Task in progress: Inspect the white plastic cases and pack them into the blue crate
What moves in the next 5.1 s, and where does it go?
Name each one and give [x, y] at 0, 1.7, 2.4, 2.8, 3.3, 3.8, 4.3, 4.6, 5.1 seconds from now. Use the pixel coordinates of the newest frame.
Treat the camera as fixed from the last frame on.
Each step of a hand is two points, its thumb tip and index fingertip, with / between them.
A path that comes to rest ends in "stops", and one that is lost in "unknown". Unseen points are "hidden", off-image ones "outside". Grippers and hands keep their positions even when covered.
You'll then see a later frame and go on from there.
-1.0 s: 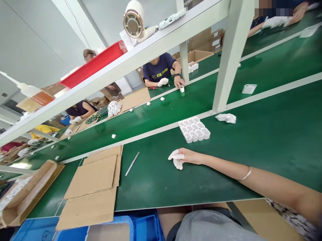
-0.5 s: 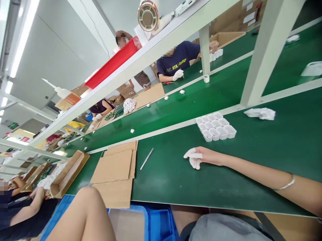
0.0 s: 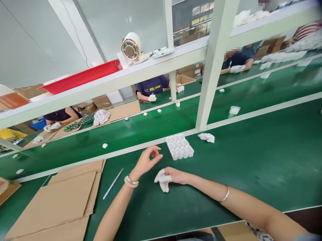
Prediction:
white plastic case: [175, 155] [166, 166] [164, 165] [165, 167] [165, 167] [166, 168] [165, 168] [164, 167] [162, 165]
small circuit board with white padding: [105, 145] [108, 148] [168, 168] [168, 170] [163, 171] [161, 171] [161, 171] [160, 170] [161, 167]
left hand: [161, 157]/[160, 149] [175, 173]/[172, 159] [165, 167]/[167, 159] [166, 167]/[167, 162] [166, 167]/[167, 162] [166, 166]/[168, 163] [167, 167]/[168, 163] [167, 166]/[167, 163] [165, 165]/[165, 161]
right hand: [159, 181]/[156, 184] [112, 146]/[113, 144] [172, 169]/[170, 159] [172, 173]/[168, 162] [171, 174]/[169, 162] [171, 173]/[169, 163] [170, 175]/[176, 169] [169, 177]/[173, 168] [170, 176]/[167, 164]

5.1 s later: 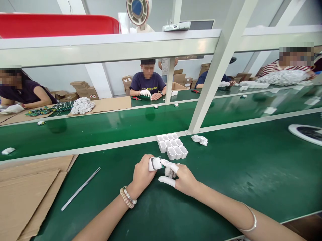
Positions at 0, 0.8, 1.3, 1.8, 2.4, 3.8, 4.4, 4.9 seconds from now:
left hand: [155, 165]/[154, 160] [153, 166]/[155, 163] [155, 163]/[155, 162] [155, 163]/[154, 161] [157, 164]/[156, 162] [159, 168]/[157, 165] stops
right hand: [161, 179]/[159, 163] [159, 187]/[154, 169] [158, 188]/[154, 175] [157, 191]/[153, 174] [160, 190]/[155, 168] [160, 188]/[159, 179] [161, 191]/[154, 174] [160, 185]/[154, 169]

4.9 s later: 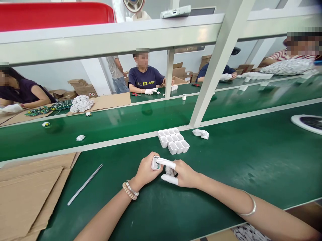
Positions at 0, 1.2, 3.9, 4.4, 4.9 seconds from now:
white plastic case: [156, 163] [155, 163] [171, 121] stops
small circuit board with white padding: [80, 138] [80, 138] [108, 140] [145, 193] [176, 175]
right hand: [163, 179]/[156, 163] [161, 179]/[156, 166] [121, 134]/[123, 132] [157, 182]/[152, 174] [167, 187]/[157, 172]

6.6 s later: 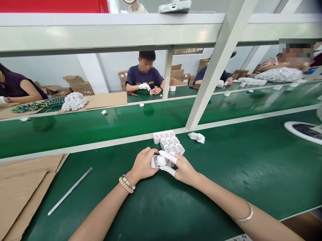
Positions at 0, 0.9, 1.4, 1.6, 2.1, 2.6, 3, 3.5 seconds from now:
white plastic case: [155, 162] [155, 163] [155, 163] [155, 162] [154, 163] [132, 142] [132, 128] [135, 134]
small circuit board with white padding: [161, 161] [161, 161] [160, 161] [158, 160] [155, 161] [131, 142] [131, 128] hidden
left hand: [158, 164]/[159, 155] [160, 165]/[159, 155] [160, 166]/[160, 155] [157, 165]/[159, 153] [156, 165]/[157, 152] [141, 143]/[135, 139] [138, 129]/[132, 125] [94, 220]/[95, 208]
right hand: [163, 167]/[161, 150] [164, 167]/[159, 152] [161, 169]/[162, 159] [160, 173]/[160, 161] [157, 181]/[157, 169] [158, 171]/[154, 162] [157, 177]/[156, 168] [157, 175]/[156, 170]

